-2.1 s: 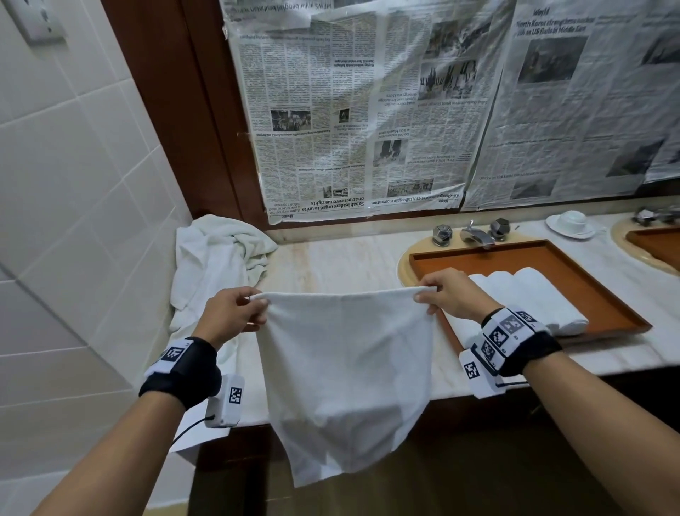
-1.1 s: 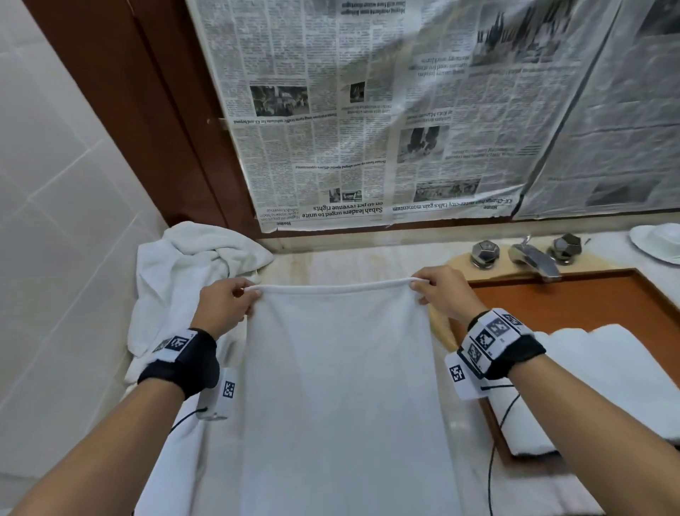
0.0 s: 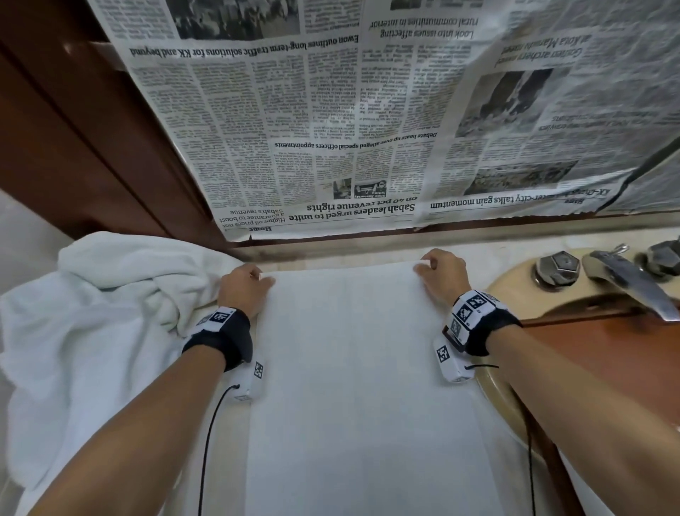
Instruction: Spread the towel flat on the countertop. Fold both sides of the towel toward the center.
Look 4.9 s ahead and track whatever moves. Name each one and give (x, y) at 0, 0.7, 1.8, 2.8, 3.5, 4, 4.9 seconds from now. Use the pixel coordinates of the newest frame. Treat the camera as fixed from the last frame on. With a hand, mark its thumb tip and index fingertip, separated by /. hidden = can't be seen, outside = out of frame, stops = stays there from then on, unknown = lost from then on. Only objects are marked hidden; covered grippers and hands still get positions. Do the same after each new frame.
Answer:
white hand towel: (363, 399) (351, 419) (363, 496) (376, 497) (373, 415) (378, 420) (331, 429)
left hand: (270, 278)/(261, 283) (311, 371)/(300, 342) (328, 515)/(306, 448) outside/(285, 477) (450, 316)/(427, 309) (433, 309)/(431, 320) (288, 313)/(291, 327)
right hand: (421, 266)/(423, 271) (368, 378)/(376, 334) (399, 490)/(412, 434) outside/(475, 448) (463, 441)/(475, 434) (476, 421)/(483, 420) (322, 426)/(326, 433)

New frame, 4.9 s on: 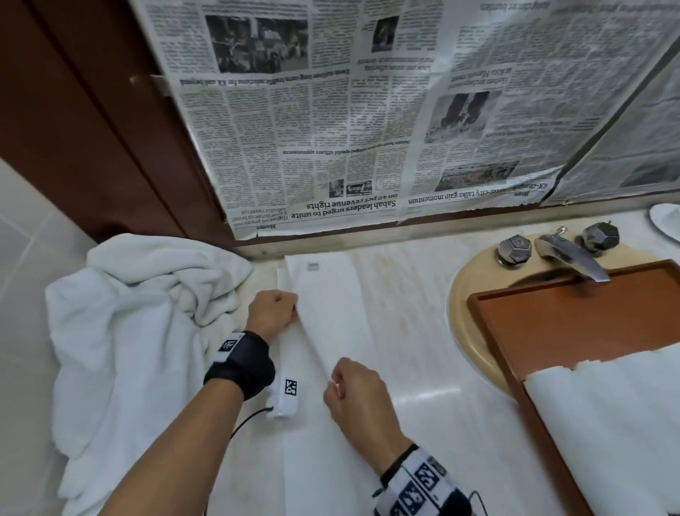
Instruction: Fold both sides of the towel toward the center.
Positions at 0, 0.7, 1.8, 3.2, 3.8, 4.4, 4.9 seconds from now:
white hand towel: (340, 388) (323, 395) (325, 401) (337, 399) (359, 414) (354, 442) (340, 454)
left hand: (294, 299)/(298, 309) (276, 312)/(275, 323) (292, 313)/(287, 290) (306, 337)/(301, 310) (328, 372)/(310, 371) (298, 388)/(304, 397) (279, 397)/(282, 397)
right hand: (334, 382)/(337, 387) (289, 401)/(294, 406) (302, 314)/(304, 288) (358, 368)/(359, 337) (368, 434)/(374, 418) (319, 489)/(326, 492) outside/(303, 514)

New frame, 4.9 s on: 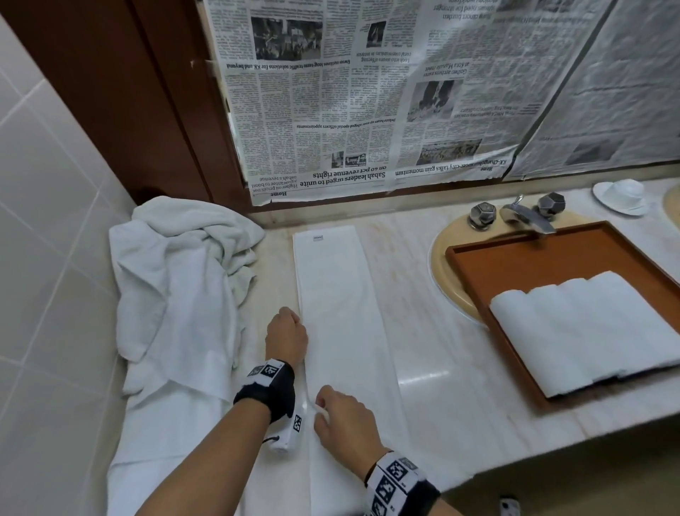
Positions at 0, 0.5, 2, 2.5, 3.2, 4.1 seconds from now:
white hand towel: (347, 362) (344, 355) (342, 329) (360, 331) (377, 341) (379, 350)
left hand: (295, 325)/(297, 325) (325, 307)/(324, 286) (317, 286)/(310, 268) (330, 287)/(319, 267) (346, 312)/(330, 329) (339, 328)/(334, 332)
right hand: (319, 411)/(320, 402) (339, 324)/(339, 309) (363, 281)/(362, 260) (377, 286)/(370, 270) (398, 350)/(400, 338) (398, 493)/(379, 450)

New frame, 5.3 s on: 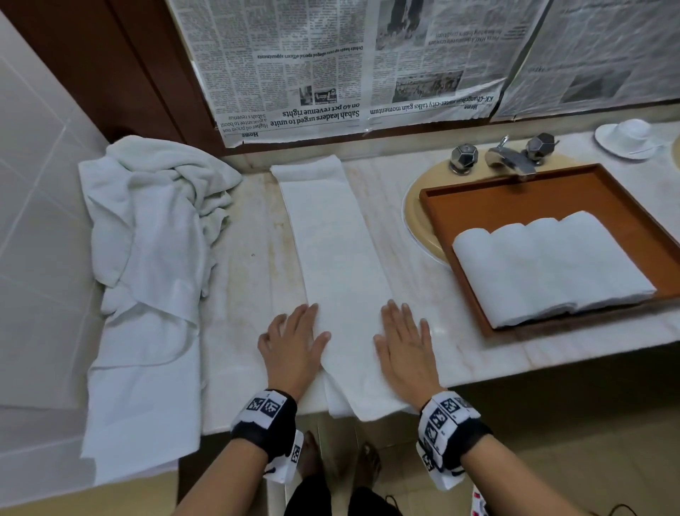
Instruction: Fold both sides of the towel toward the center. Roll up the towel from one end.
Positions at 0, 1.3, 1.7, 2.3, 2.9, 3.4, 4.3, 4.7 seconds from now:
white hand towel: (345, 287) (338, 274) (340, 283) (341, 283) (340, 281) (341, 283) (343, 288) (345, 290)
left hand: (327, 331)/(315, 308) (331, 311)/(316, 282) (362, 353)/(342, 318) (384, 383)/(372, 360) (394, 410)/(392, 403) (365, 377)/(376, 371) (373, 389)/(380, 359) (372, 383)/(382, 360)
right hand: (380, 337)/(384, 306) (362, 331)/(359, 300) (375, 334)/(365, 311) (383, 333)/(380, 306) (382, 335)/(377, 310) (401, 388)/(396, 378) (395, 414)/(401, 412) (395, 420)/(402, 420)

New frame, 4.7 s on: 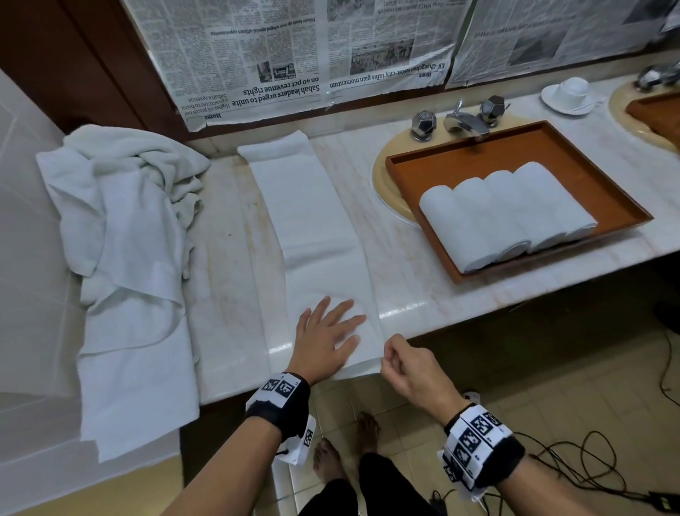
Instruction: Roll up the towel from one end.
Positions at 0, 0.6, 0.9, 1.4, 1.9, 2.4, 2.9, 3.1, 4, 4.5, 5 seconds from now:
white hand towel: (322, 253) (321, 255) (318, 261) (314, 236) (317, 228) (314, 232) (312, 233) (314, 233) (322, 236) (322, 235) (322, 245)
left hand: (356, 336)/(364, 315) (333, 318)/(330, 292) (326, 326)/(319, 304) (313, 259)/(299, 239) (317, 249)/(300, 231) (309, 282)/(301, 263) (326, 342)/(325, 333) (327, 346)/(320, 338) (319, 311)/(311, 313) (331, 334)/(333, 326) (326, 320)/(320, 326)
right hand: (380, 364)/(386, 362) (342, 307)/(342, 282) (363, 300)/(365, 274) (323, 272)/(325, 257) (350, 261)/(347, 240) (373, 282)/(365, 261) (366, 319)/(363, 310) (357, 311)/(361, 311) (358, 326)/(360, 321) (365, 315)/(362, 317) (367, 306)/(368, 305)

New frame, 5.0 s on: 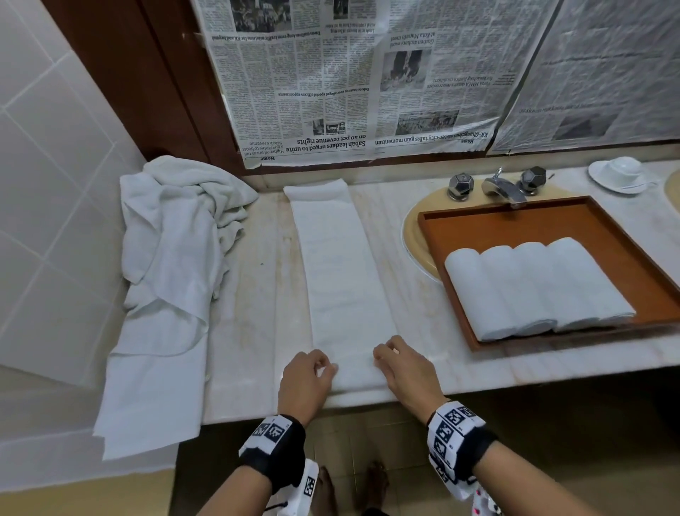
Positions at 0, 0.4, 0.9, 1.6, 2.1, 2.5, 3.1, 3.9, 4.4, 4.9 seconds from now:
left hand: (335, 364)/(328, 368) (348, 378)/(341, 370) (335, 352)/(327, 360) (338, 360)/(329, 350) (324, 350)/(313, 356) (343, 374)/(333, 350) (330, 348)/(324, 339) (344, 351)/(320, 346) (338, 359)/(327, 341) (338, 339)/(326, 322)
right hand: (377, 357)/(378, 356) (379, 386)/(381, 373) (378, 345)/(375, 342) (378, 353)/(373, 344) (366, 353)/(370, 344) (368, 340)/(368, 342) (358, 347)/(362, 345) (353, 369)/(360, 353) (356, 341)/(357, 342) (347, 350)/(359, 339)

